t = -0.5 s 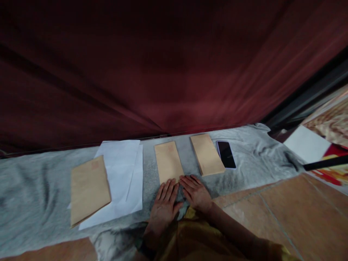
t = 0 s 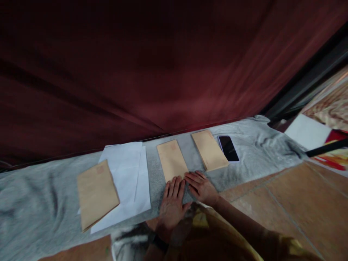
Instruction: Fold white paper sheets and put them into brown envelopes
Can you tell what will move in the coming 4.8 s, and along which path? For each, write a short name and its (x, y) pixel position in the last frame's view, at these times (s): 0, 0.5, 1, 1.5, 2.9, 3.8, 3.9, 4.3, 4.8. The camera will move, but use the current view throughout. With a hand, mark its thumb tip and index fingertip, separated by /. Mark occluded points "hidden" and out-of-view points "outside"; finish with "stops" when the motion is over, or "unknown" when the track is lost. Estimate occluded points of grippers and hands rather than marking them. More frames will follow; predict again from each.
left hand: (189, 201)/(184, 181) (190, 199)/(185, 181) (190, 198)/(186, 180) (185, 201)/(181, 183) (182, 200)/(174, 186) (191, 209)/(182, 187) (191, 209)/(182, 188) (191, 210)/(182, 189) (185, 204)/(174, 186)
right hand: (189, 188)/(183, 180) (189, 187)/(184, 180) (189, 185)/(184, 179) (187, 188)/(182, 179) (189, 190)/(183, 179) (186, 197)/(179, 185) (186, 197)/(180, 185) (188, 195)/(182, 183) (193, 186)/(188, 180)

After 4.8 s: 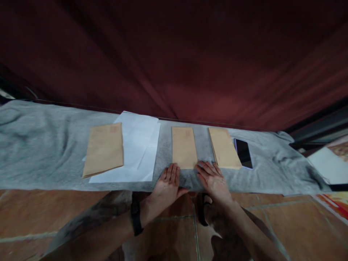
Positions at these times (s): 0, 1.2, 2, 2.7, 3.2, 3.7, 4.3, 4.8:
brown envelope: (184, 147) (185, 144) (178, 137) (221, 137) (224, 147) stops
left hand: (186, 190)/(179, 169) (174, 155)/(169, 146) (184, 153)/(179, 149) (194, 163)/(191, 161) (196, 166)/(193, 166) (196, 168)/(194, 167) (191, 170)/(191, 170) (143, 154)/(142, 143)
right hand: (199, 174)/(194, 168) (199, 157)/(198, 154) (188, 172)/(182, 167) (227, 156)/(220, 162) (226, 161)/(226, 165) unknown

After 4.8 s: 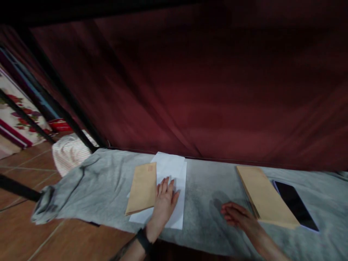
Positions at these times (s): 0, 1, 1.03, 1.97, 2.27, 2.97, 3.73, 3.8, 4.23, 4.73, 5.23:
white paper sheet: (170, 174) (170, 174) (170, 174) (203, 190) (213, 193) (215, 196) (216, 197) (217, 196) (222, 173) (213, 199) (214, 195)
left hand: (175, 193)/(175, 182) (154, 193)/(155, 184) (154, 193)/(155, 184) (159, 194)/(159, 182) (185, 232)/(187, 202) (170, 215)/(181, 198) (197, 189)/(197, 187) (199, 188)/(198, 186) (196, 181)/(198, 181) (183, 198)/(199, 190) (187, 197)/(200, 190)
right hand: (225, 208)/(222, 210) (179, 185)/(181, 181) (178, 185)/(179, 182) (220, 191)/(221, 187) (231, 199)/(231, 195) (233, 198)/(233, 196) (238, 193)/(237, 191) (239, 190)/(237, 188) (245, 183)/(242, 180) (233, 213)/(224, 196) (243, 218)/(227, 203)

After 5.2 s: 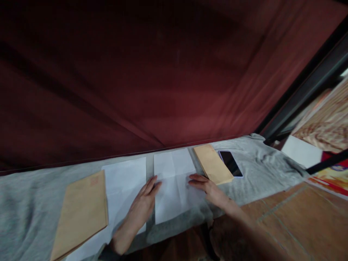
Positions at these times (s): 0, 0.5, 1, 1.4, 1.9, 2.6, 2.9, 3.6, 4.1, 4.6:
white paper sheet: (176, 183) (175, 186) (174, 181) (174, 182) (174, 182) (174, 183) (175, 183) (175, 185) (174, 190) (172, 179)
left hand: (148, 197)/(161, 184) (165, 204)/(170, 193) (184, 218)/(188, 197) (185, 209)/(184, 190) (179, 207)/(181, 190) (173, 217)/(176, 199) (165, 219)/(175, 201) (156, 216)/(160, 196) (161, 210)/(162, 210) (156, 185)/(153, 183)
right hand: (200, 192)/(187, 185) (192, 200)/(187, 194) (197, 199)/(186, 188) (207, 201)/(192, 194) (173, 199)/(171, 185) (191, 194)/(191, 179) (193, 193)/(190, 181) (195, 191)/(197, 199) (196, 197)/(193, 200) (193, 182)/(193, 184)

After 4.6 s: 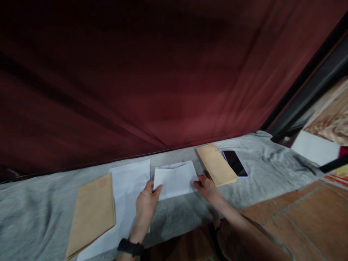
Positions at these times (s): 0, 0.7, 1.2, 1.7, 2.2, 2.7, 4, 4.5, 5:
left hand: (160, 186)/(157, 184) (158, 183)/(157, 178) (158, 181)/(158, 178) (163, 181)/(164, 174) (172, 187)/(173, 174) (170, 188)/(172, 176) (169, 181)/(163, 170) (173, 190)/(170, 176) (172, 192)/(173, 177)
right hand: (196, 183)/(196, 185) (195, 179)/(196, 176) (195, 178)/(196, 174) (195, 178)/(196, 172) (175, 181)/(174, 171) (175, 178)/(175, 169) (184, 176)/(186, 166) (185, 176)/(186, 166) (172, 184)/(170, 174)

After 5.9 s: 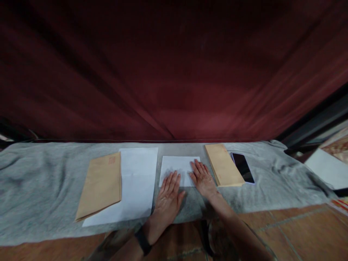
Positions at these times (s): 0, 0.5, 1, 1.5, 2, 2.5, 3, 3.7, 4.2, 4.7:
left hand: (180, 192)/(179, 176) (177, 188)/(172, 174) (184, 169)/(181, 159) (177, 167)/(172, 158) (185, 180)/(184, 167) (192, 192)/(189, 176) (192, 194)/(187, 177) (189, 196)/(182, 177) (184, 194)/(178, 176) (184, 194)/(179, 176)
right hand: (191, 174)/(191, 163) (191, 174)/(192, 163) (191, 174)/(192, 163) (192, 174)/(192, 164) (193, 175)/(193, 165) (182, 177)/(180, 167) (189, 178)/(187, 166) (194, 177)/(196, 164) (182, 177)/(180, 166) (189, 170)/(190, 160)

